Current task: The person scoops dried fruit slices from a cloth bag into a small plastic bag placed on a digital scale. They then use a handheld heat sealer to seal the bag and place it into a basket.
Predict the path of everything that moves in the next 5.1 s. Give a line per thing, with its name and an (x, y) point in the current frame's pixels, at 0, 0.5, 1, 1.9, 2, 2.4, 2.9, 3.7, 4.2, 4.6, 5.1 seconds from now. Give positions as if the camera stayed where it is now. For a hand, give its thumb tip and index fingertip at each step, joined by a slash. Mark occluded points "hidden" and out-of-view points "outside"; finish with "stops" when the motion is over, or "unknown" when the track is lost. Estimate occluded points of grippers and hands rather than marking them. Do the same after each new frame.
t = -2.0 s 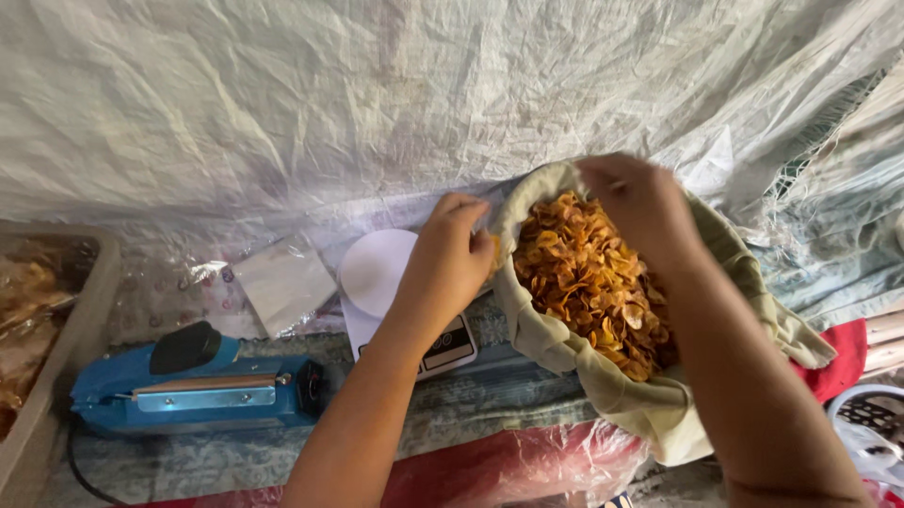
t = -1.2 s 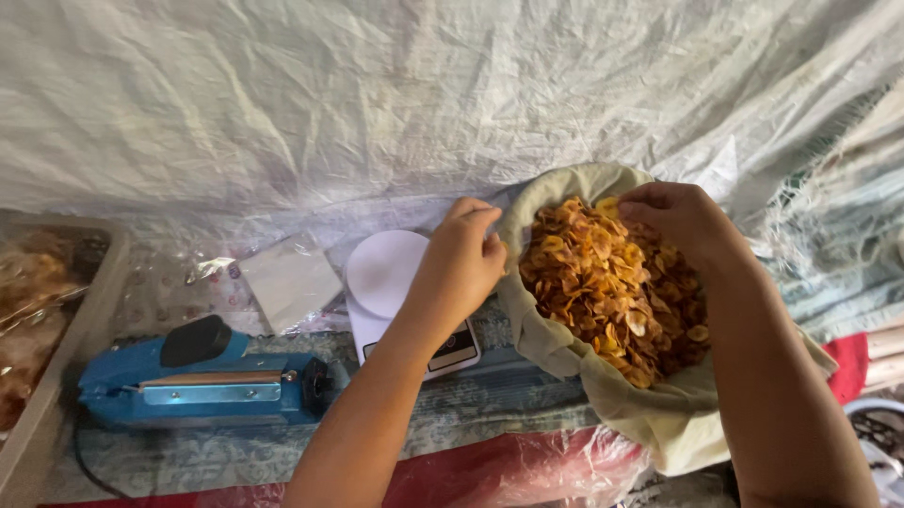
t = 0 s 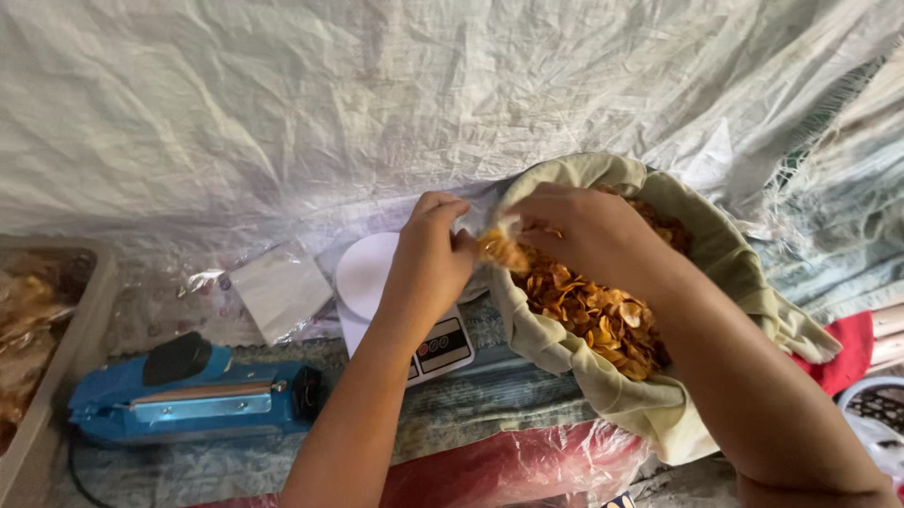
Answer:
small clear plastic bag of dried fruit slices: (494, 244) (486, 252) (491, 248) (488, 262) (489, 262) (481, 256) (489, 259) (480, 256) (491, 263) (484, 258) (483, 260)
right hand: (528, 233)/(519, 217) (604, 248)/(607, 242) (513, 220)/(508, 203) (586, 195)/(587, 180) (559, 193)/(557, 177) (596, 176)/(598, 169) (611, 209)/(612, 201) (625, 242)/(633, 238) (573, 195)/(568, 183) (625, 222)/(628, 221) (629, 250)/(625, 242)

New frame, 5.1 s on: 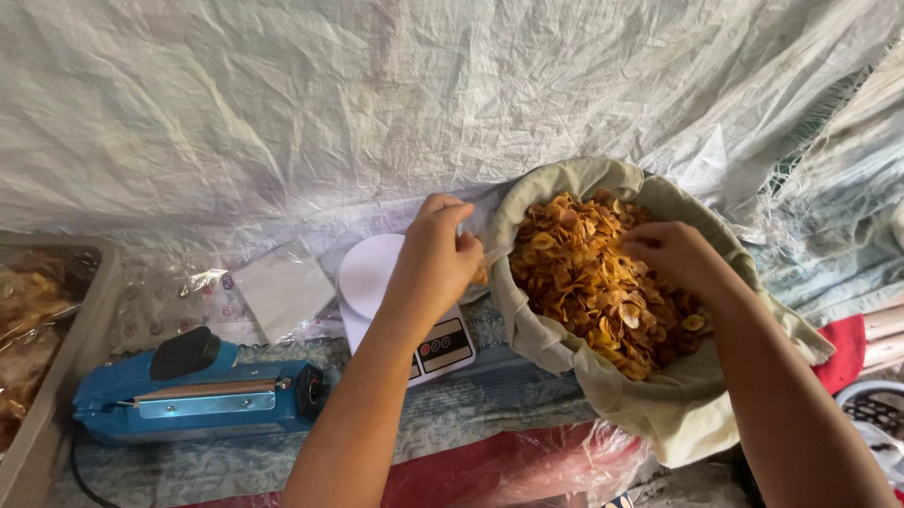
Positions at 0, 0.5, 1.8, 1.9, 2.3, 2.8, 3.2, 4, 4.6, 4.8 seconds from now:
right hand: (624, 250)/(621, 241) (516, 233)/(492, 215) (626, 274)/(625, 250) (623, 274)/(613, 261) (626, 251)/(619, 227) (536, 207)/(525, 189) (608, 264)/(613, 254) (599, 225)/(591, 209) (475, 199)/(473, 191) (472, 209)/(452, 196)

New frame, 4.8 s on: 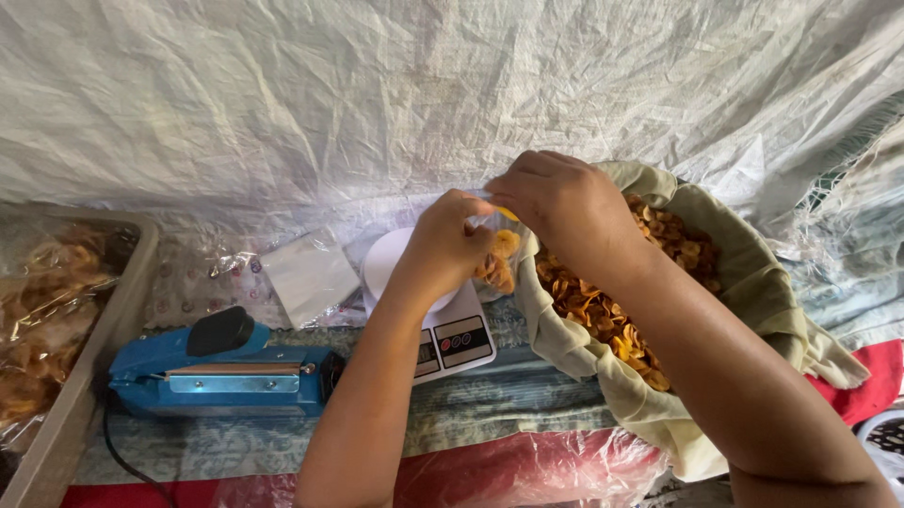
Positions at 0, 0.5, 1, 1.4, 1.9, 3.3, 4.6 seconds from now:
small clear plastic bag of dried fruit slices: (496, 257) (459, 232) (408, 238) (414, 271) (439, 275) stops
left hand: (488, 231)/(492, 210) (425, 208)/(425, 186) (386, 233)/(372, 243) (408, 257)/(405, 241) (438, 252)/(440, 245) (408, 266)/(432, 242) (420, 258)/(412, 250)
right hand: (511, 207)/(492, 193) (485, 227)/(492, 226) (450, 230)/(432, 222) (470, 251)/(446, 251) (628, 236)/(615, 217) (443, 242)/(447, 238) (477, 223)/(466, 206)

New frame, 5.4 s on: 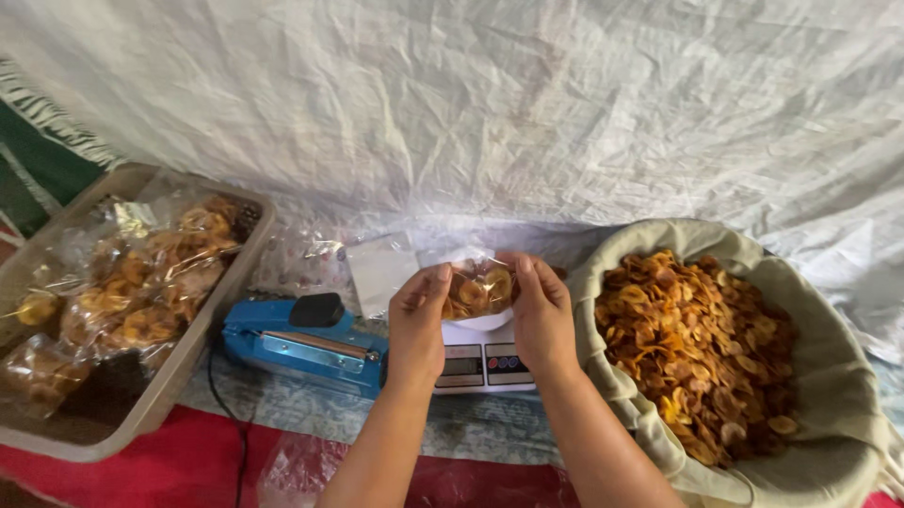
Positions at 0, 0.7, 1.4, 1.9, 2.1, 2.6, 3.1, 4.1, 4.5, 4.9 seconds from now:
small clear plastic bag of dried fruit slices: (477, 286) (458, 300) (463, 282) (460, 284) (460, 279) (465, 284) (469, 286) (454, 295) (448, 293) (290, 351)
left hand: (445, 269)/(462, 271) (424, 285)/(434, 280) (440, 308)/(437, 305) (430, 258)/(437, 255) (413, 246)/(429, 245) (422, 264)/(443, 266) (422, 254)/(445, 246) (417, 269)/(428, 265) (399, 339)/(385, 312) (276, 388)/(269, 366)
right hand: (520, 268)/(504, 264) (487, 269)/(480, 258) (491, 244)/(484, 241) (480, 252)/(476, 248) (492, 253)/(484, 243) (481, 262)/(474, 256) (491, 254)/(484, 257) (488, 256)/(473, 257) (450, 258)/(439, 259) (311, 346)/(295, 333)

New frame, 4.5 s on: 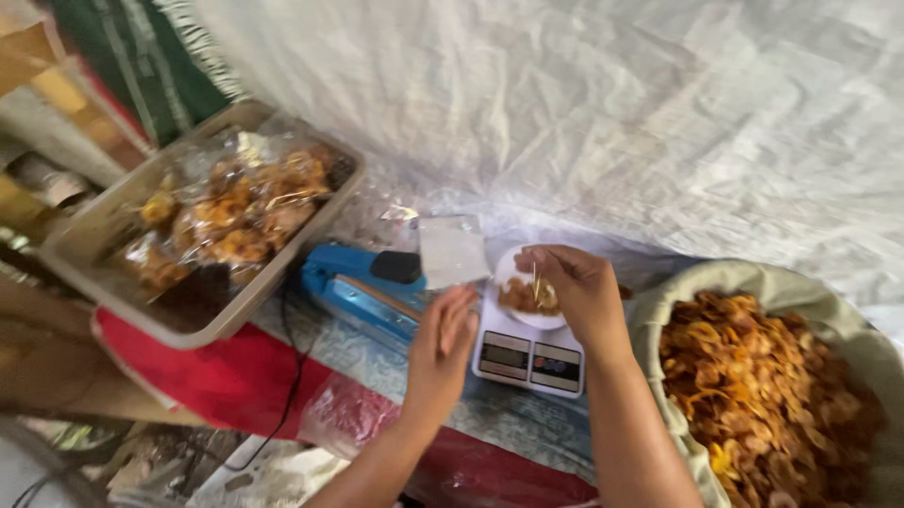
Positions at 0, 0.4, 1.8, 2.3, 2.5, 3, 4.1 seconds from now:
small clear plastic bag of dried fruit slices: (528, 291) (364, 304) (354, 304) (386, 300) (381, 297) (377, 273) (379, 272)
blue heat sealer arm with black grip: (370, 264) (370, 264) (370, 264) (370, 264) (370, 264) (360, 279) (362, 282)
left hand: (472, 322)/(463, 293) (347, 335)/(344, 313) (379, 326)/(335, 293) (381, 325)/(333, 289) (385, 321)/(336, 286) (383, 323)/(333, 289) (385, 322)/(357, 296)
right hand: (540, 257)/(528, 256) (383, 305)/(372, 289) (373, 308)/(339, 277) (431, 256)/(415, 214) (401, 284)/(387, 250) (407, 314)/(394, 287) (409, 315)/(392, 291)

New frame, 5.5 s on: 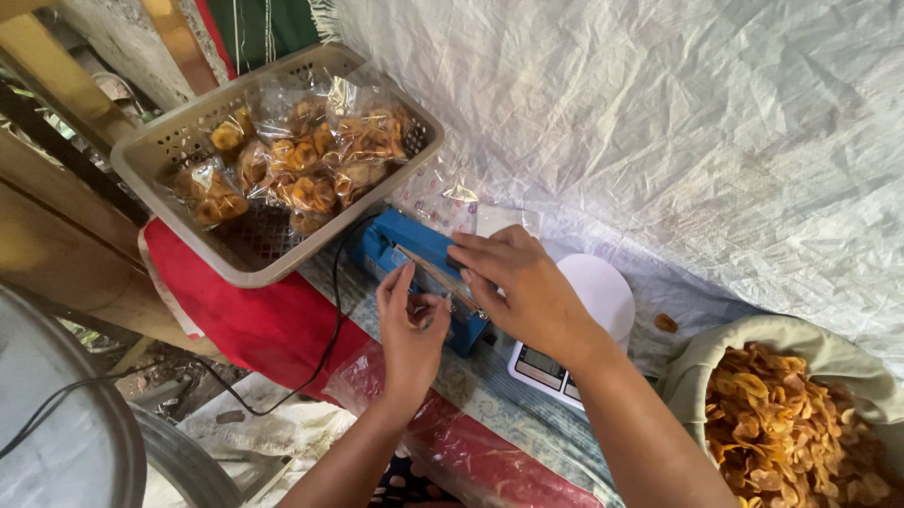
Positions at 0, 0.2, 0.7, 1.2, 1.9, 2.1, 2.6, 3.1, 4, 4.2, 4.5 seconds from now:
small clear plastic bag of dried fruit slices: (445, 279) (438, 279) (442, 255) (443, 254) (446, 252) (446, 251) (445, 255) (556, 332) (625, 341) (622, 343) (621, 349)
blue heat sealer arm with black grip: (434, 244) (430, 251) (425, 261) (426, 263) (428, 262) (427, 261) (427, 259) (445, 253) stops
left hand: (446, 303)/(414, 264) (446, 303)/(410, 261) (422, 300)/(389, 270) (436, 296)/(438, 303) (440, 304)/(442, 310) (439, 304)/(443, 310) (437, 302)/(440, 308) (554, 320)/(548, 328) (615, 331)/(619, 324) (612, 334)/(616, 325) (613, 339)/(619, 324)
right hand: (465, 278)/(449, 249) (467, 296)/(454, 262) (467, 311)/(454, 280) (469, 310)/(457, 284) (469, 307)/(457, 283) (470, 307)/(458, 284) (466, 307)/(457, 280) (544, 358)/(569, 300) (628, 340)/(608, 323) (627, 340)/(608, 325) (631, 347)/(617, 326)

